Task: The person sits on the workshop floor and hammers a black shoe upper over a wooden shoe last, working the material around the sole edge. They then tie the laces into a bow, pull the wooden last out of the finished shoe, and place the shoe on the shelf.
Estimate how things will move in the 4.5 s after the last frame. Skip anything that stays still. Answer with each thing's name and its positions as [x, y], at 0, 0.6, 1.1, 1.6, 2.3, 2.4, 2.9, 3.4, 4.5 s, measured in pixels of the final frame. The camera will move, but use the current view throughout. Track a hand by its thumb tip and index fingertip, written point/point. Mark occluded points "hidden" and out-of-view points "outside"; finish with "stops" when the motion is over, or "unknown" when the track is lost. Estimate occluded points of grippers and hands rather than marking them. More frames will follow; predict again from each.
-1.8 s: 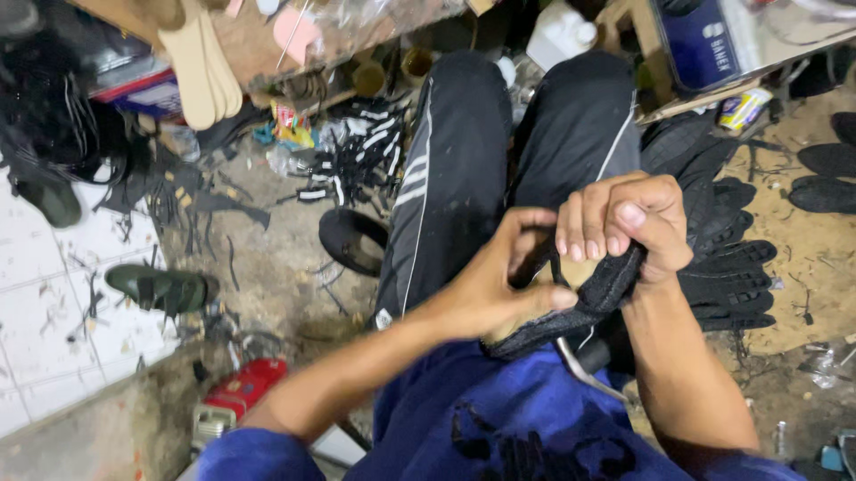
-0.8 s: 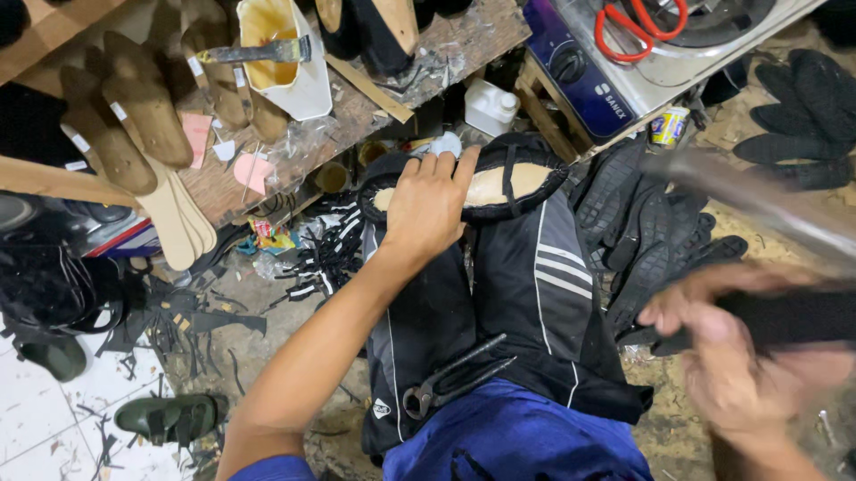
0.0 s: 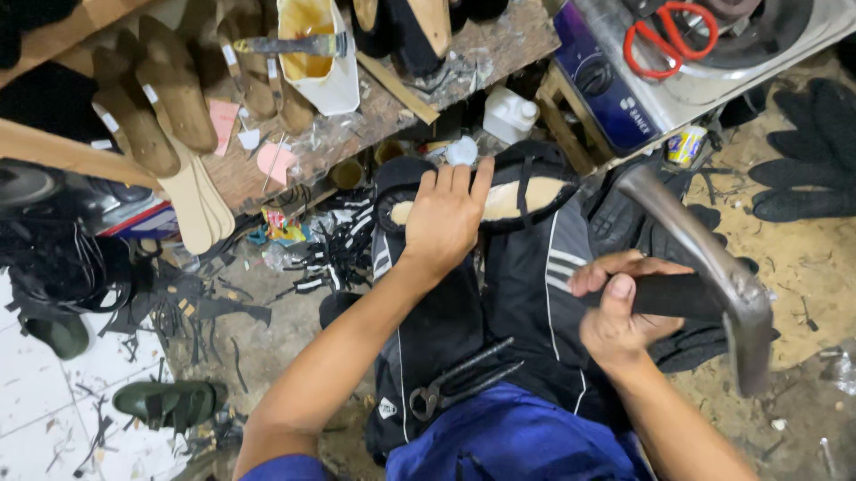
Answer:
black bow-trimmed shoe on a wooden last: [481, 199] [512, 175] [551, 233] [507, 249] [484, 272] [485, 264] [487, 247] [427, 187] [456, 172]
cobbler's hammer with black handle: [695, 291] [581, 399] [615, 355] stops
left hand: [466, 208]/[483, 155] [514, 234]/[492, 146] [526, 253]/[479, 177] [488, 236]/[458, 184] [376, 150]/[490, 165] [383, 133]/[503, 169] [402, 161]/[503, 169] [384, 180]/[460, 176] [457, 193]/[423, 135]
right hand: [588, 258]/[604, 235] [598, 358]/[601, 335] [526, 325]/[590, 281] [506, 325]/[543, 295] [500, 347]/[540, 319] [498, 343]/[538, 313] [492, 333]/[532, 287] [545, 245]/[549, 211] [552, 235]/[558, 213]

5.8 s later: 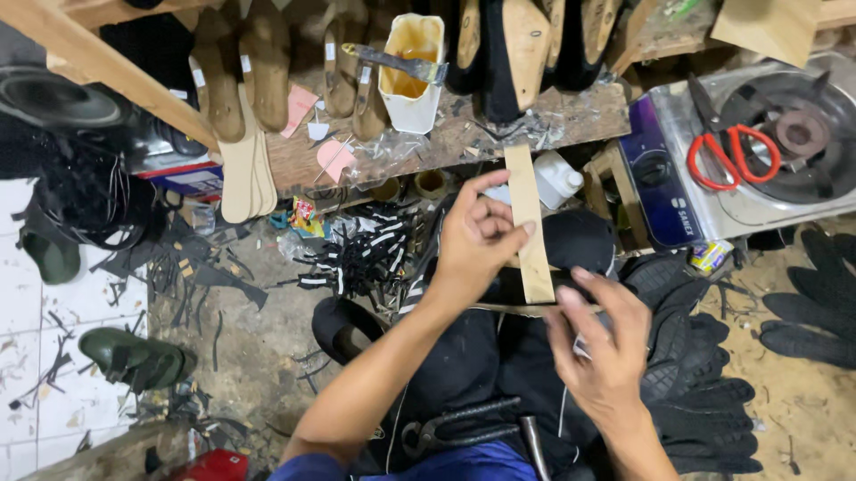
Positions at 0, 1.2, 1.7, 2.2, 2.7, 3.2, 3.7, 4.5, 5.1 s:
black bow-trimmed shoe on a wooden last: [511, 285] [531, 262] [525, 249] [537, 245] [532, 247] [531, 247] [530, 248] [529, 251] [539, 247]
cobbler's hammer with black handle: [548, 457] [548, 457] outside [702, 470] [603, 309] [673, 356] [633, 329] [599, 330] [501, 302]
flat tan sole filler strip: [528, 223] [531, 269] [527, 251] [539, 247] [529, 250] [534, 250] [530, 251] [521, 252] [538, 248]
left hand: [528, 228]/[507, 175] [456, 242]/[461, 219] [468, 238]/[448, 209] [482, 232]/[459, 206] [477, 233]/[458, 209] [477, 233]/[456, 206] [474, 237]/[453, 210] [475, 239]/[456, 211] [433, 220]/[457, 209]
right hand: [567, 313]/[575, 299] [588, 286]/[592, 276] outside/[600, 428] [592, 404]/[594, 361] [574, 320]/[587, 305] [605, 328]/[603, 326] [602, 333]/[623, 325] [548, 329]/[571, 299] [500, 330]/[510, 311]

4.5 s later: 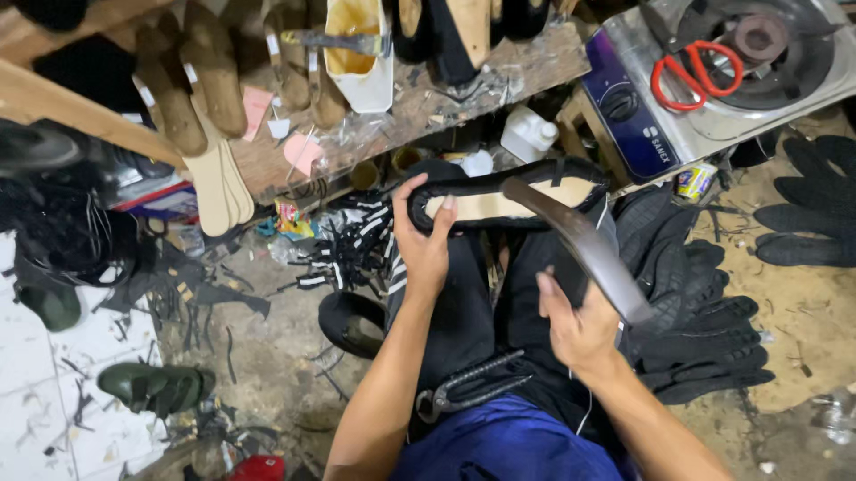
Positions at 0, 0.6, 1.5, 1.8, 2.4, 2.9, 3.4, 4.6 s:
black bow-trimmed shoe on a wooden last: [506, 203] [515, 197] [505, 211] [502, 211] [496, 207] [490, 221] [511, 239] [490, 271]
cobbler's hammer with black handle: [578, 261] [464, 251] [641, 288] [783, 336] [643, 250] [603, 425] [626, 423] [626, 423]
flat tan sole filler strip: [498, 206] [515, 199] [502, 213] [499, 215] [492, 210] hidden hidden hidden
left hand: [451, 202]/[427, 179] [407, 192]/[429, 176] [399, 206]/[419, 187] [392, 204]/[414, 187] [387, 202]/[411, 182] [378, 207]/[405, 179] [407, 221]/[462, 222] [438, 218]/[499, 212]
right hand: [536, 274]/[553, 242] [486, 283]/[494, 263] [571, 277]/[577, 264] [633, 310]/[636, 289] [592, 274]/[605, 253] [624, 369]/[627, 370] [532, 278]/[558, 212] [506, 388]/[533, 288]

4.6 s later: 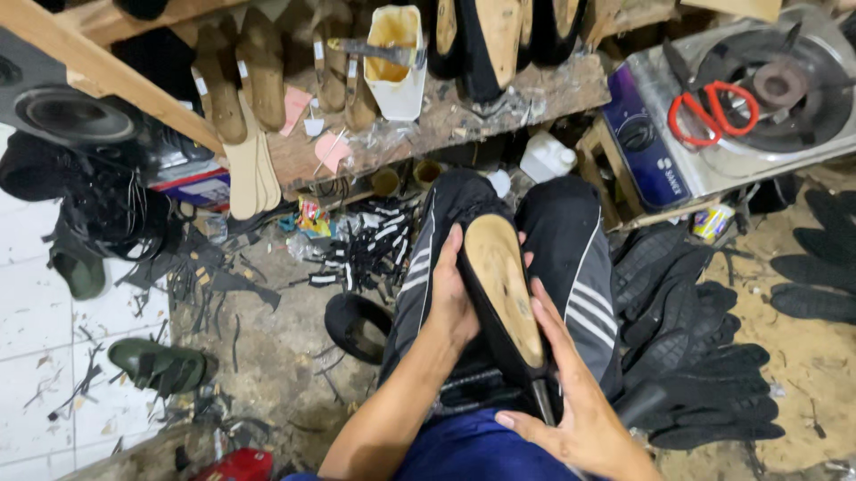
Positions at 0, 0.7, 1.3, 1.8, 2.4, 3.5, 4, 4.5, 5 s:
black bow-trimmed shoe on a wooden last: [498, 281] [482, 263] [521, 244] [360, 183] outside outside stops
left hand: [454, 226]/[513, 227] [425, 187]/[488, 178] [484, 257]/[484, 221] [464, 262]/[401, 204] outside [481, 244]/[469, 197] [499, 244]/[493, 200] [484, 241]/[478, 201] [486, 244]/[484, 206]
right hand: [502, 394]/[537, 298] [514, 358]/[539, 300] [544, 308]/[558, 256] [486, 309]/[509, 243] [539, 280]/[546, 251] [534, 269]/[528, 257] [540, 261]/[533, 251] [535, 275]/[527, 262] [553, 244]/[548, 232]

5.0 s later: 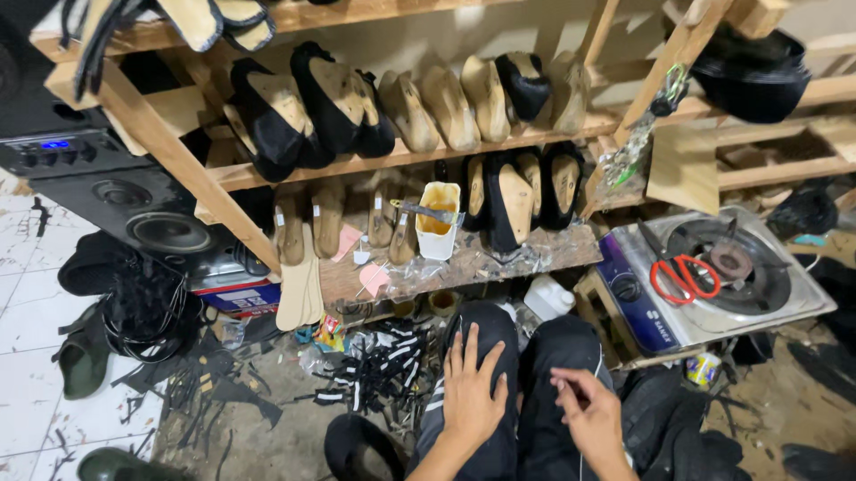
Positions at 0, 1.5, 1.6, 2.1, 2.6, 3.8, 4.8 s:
bare wooden shoe last with white label: [328, 218] [328, 218] [328, 218] [328, 218] [328, 218] [505, 352] [455, 342]
left hand: [501, 377]/[500, 342] [496, 381]/[493, 348] [486, 370]/[481, 339] [400, 309]/[390, 286] [340, 266]/[320, 249] [485, 403]/[471, 358] [472, 374]/[463, 350]
right hand: [560, 383]/[554, 371] [548, 374]/[541, 366] [549, 374]/[542, 366] [546, 374]/[541, 367] [541, 376]/[537, 367] [500, 403]/[507, 360] [486, 421]/[488, 342]

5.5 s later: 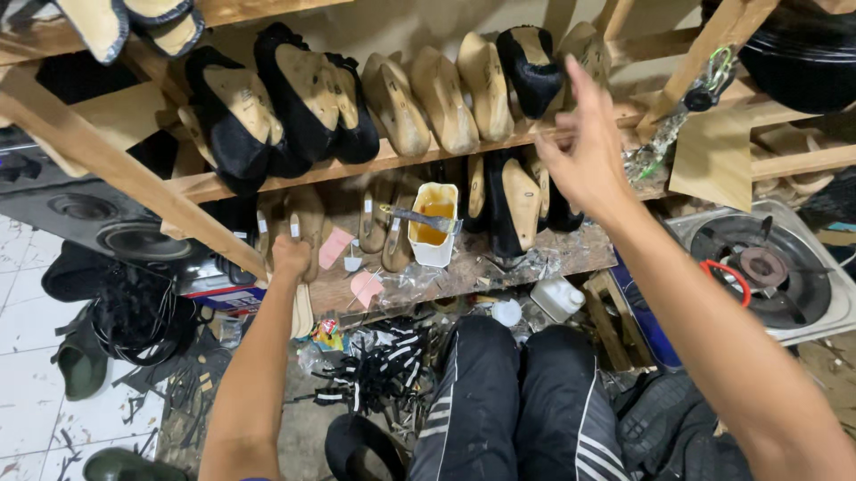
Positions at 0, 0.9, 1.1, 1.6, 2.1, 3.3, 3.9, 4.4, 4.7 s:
plain black pointed shoe on a wooden last: [531, 69] [479, 360] [470, 411] outside outside [477, 468] [488, 479] outside outside
left hand: [315, 230]/[300, 228] [422, 288]/[424, 264] [444, 315]/[452, 301] [464, 370]/[473, 364] [465, 377]/[462, 370] [460, 386]/[455, 379] [451, 384]/[452, 374] [394, 383]/[375, 365] [378, 359]/[364, 347]
right hand: [546, 145]/[576, 71] [581, 400]/[533, 374] outside/[516, 420] outside outside outside/[500, 476] outside [609, 437]/[602, 412] [626, 454]/[619, 431]

